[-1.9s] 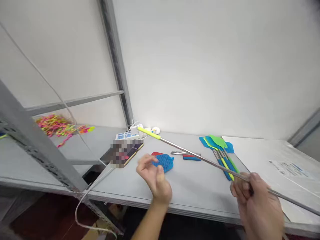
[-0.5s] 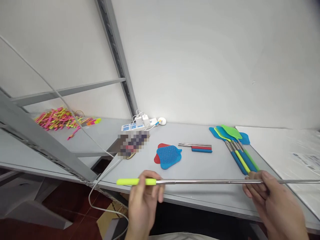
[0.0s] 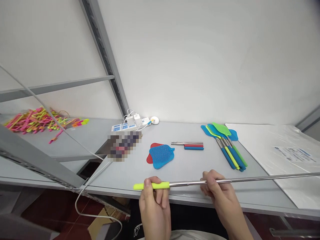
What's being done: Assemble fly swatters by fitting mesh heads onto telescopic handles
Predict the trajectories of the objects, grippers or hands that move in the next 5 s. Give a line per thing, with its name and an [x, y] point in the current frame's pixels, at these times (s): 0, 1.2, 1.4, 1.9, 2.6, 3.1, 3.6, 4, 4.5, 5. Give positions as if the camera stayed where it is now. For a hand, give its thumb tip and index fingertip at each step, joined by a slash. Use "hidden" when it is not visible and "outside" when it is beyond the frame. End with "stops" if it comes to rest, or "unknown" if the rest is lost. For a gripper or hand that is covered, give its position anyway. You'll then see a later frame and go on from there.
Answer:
neon yellow telescopic fly swatter: [240, 180] [239, 187] [237, 185] [227, 187] [208, 179] [197, 174] [252, 130] [225, 141] [224, 141] [216, 140]
left hand: [144, 177]/[155, 181] [144, 180]/[156, 186] [139, 176]/[150, 180] [141, 175]/[152, 181] [136, 178]/[148, 181] [170, 185]/[176, 178] [187, 181]/[191, 160] [172, 168]/[174, 157] [169, 166]/[172, 160] [169, 167]/[172, 161]
right hand: [209, 177]/[211, 193] [185, 188]/[184, 186] [199, 184]/[198, 177] [192, 187]/[191, 181] [227, 175]/[220, 183] [198, 180]/[194, 182] [248, 137]/[244, 134] [223, 138]/[226, 137] [218, 142]/[227, 141] [213, 144]/[217, 139]

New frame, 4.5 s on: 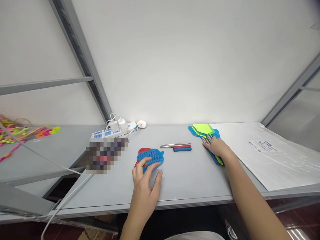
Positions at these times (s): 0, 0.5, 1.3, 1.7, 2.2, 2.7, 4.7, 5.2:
neon yellow telescopic fly swatter: [209, 140] [202, 140] [201, 140] [205, 134] [201, 141] [201, 141] [197, 143] [197, 143]
blue handle grip: [182, 149] [182, 149] [182, 149] [182, 149] [182, 149] [182, 149] [174, 169] [133, 197]
steel telescopic rod: [178, 145] [178, 145] [178, 145] [178, 145] [178, 145] [178, 145] hidden [193, 162]
left hand: [159, 172]/[161, 165] [159, 173]/[161, 166] [158, 174]/[161, 167] [158, 174]/[161, 167] [158, 173]/[161, 167] [158, 173]/[162, 167] [171, 174]/[171, 171] [135, 200]/[136, 187]
right hand: [204, 142]/[211, 140] [199, 144]/[202, 139] [201, 140]/[204, 142] [207, 135]/[206, 140] [199, 141]/[202, 140] [194, 137]/[193, 139] unknown

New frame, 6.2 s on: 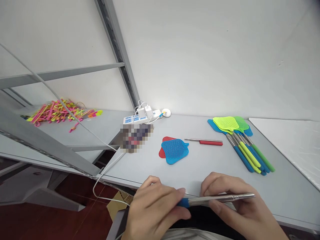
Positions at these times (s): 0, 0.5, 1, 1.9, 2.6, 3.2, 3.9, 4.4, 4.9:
blue mesh swatter head: [175, 150] [175, 150] [175, 150] [172, 150] [252, 151] [256, 157] [254, 157] [278, 170] [262, 165]
blue handle grip: [173, 203] [141, 205] [144, 202] hidden [177, 192] [192, 170] [191, 171] [196, 188] [189, 182]
steel telescopic rod: [215, 199] [178, 205] [171, 201] hidden [192, 174] [206, 168] [204, 168] [212, 187] [210, 183]
left hand: [183, 207]/[185, 192] [100, 182]/[119, 187] [109, 188]/[146, 187] unknown
right hand: [206, 204]/[205, 208] [186, 208]/[182, 208] [171, 201]/[180, 213] [164, 169]/[174, 144] [280, 164]/[262, 159] [296, 164]/[280, 163] [287, 165]/[278, 166] [250, 178]/[255, 196] [238, 173]/[238, 189]

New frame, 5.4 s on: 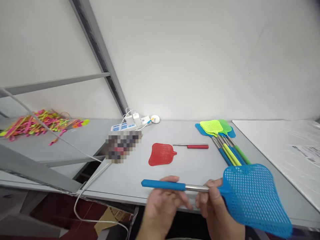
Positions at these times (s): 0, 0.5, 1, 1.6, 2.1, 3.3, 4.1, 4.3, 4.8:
blue mesh swatter head: [254, 197] [286, 175] outside hidden hidden [238, 155] [268, 167] [246, 180] [249, 161]
blue handle grip: [163, 185] [110, 186] [97, 183] [92, 180] [111, 184] [122, 183] [126, 189] [154, 190] [173, 183]
steel telescopic rod: [193, 188] [188, 181] [205, 180] [211, 180] [224, 178] [176, 170] [184, 180] [186, 187] [203, 174]
left hand: [171, 209]/[179, 180] [144, 183]/[150, 182] [126, 177]/[132, 179] [121, 174]/[129, 176] [124, 178]/[131, 178] [128, 174]/[140, 174] [139, 179]/[150, 186] [158, 176]/[172, 183] [167, 181]/[172, 179]
right hand: [210, 187]/[209, 189] [248, 171]/[244, 174] [260, 169]/[253, 176] [263, 172]/[253, 178] [265, 169]/[257, 175] [253, 166]/[231, 150] [243, 170]/[232, 163] [222, 184]/[210, 177] [225, 167]/[221, 160]

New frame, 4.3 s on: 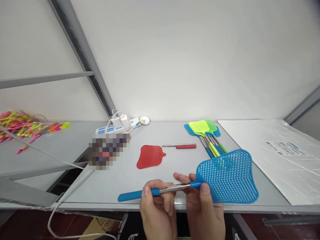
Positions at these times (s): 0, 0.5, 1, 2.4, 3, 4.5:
blue mesh swatter head: [226, 177] [229, 158] [219, 98] [203, 125] [204, 125] hidden
blue handle grip: [139, 195] [159, 186] hidden hidden [221, 161] hidden
steel telescopic rod: [173, 189] [190, 174] [229, 132] [213, 139] [211, 139] hidden
left hand: [145, 180]/[159, 186] [153, 184]/[159, 181] [188, 180]/[192, 172] [158, 171]/[161, 167] stops
right hand: [206, 182]/[195, 176] [209, 166]/[206, 159] [228, 144]/[225, 136] [222, 145]/[219, 142] [210, 135]/[210, 134] unknown

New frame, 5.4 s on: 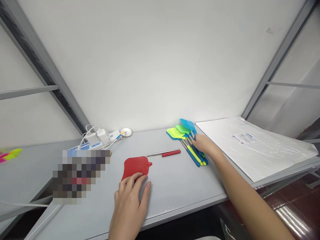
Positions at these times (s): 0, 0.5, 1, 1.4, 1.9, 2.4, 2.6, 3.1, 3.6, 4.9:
blue mesh swatter head: [188, 125] [181, 129] [174, 133] stops
steel telescopic rod: [194, 138] [189, 140] hidden hidden hidden hidden hidden hidden [178, 148] [178, 148]
steel telescopic rod: [162, 153] [162, 153] [162, 153] [162, 153] [161, 140] [186, 133] [178, 152] [164, 169] [178, 194] [143, 210]
red handle grip: [171, 153] [171, 153] [171, 153] [171, 153] [171, 153] [172, 169] [133, 202] [126, 214] [130, 229] [112, 232]
left hand: [148, 183]/[149, 179] [148, 184]/[149, 179] [148, 184]/[150, 180] [147, 185]/[149, 180] [159, 177]/[160, 171] [168, 176]/[167, 174] [136, 196]/[138, 192] [132, 213]/[136, 203] [143, 229]/[148, 215] [71, 217]/[118, 204]
right hand: [191, 142]/[193, 139] [188, 144]/[190, 140] [185, 142]/[187, 141] [168, 152]/[168, 147] [166, 143]/[167, 143] [181, 138]/[182, 137] [174, 156]/[174, 153] [161, 173]/[160, 172] [163, 210]/[168, 210] [155, 203]/[153, 213]

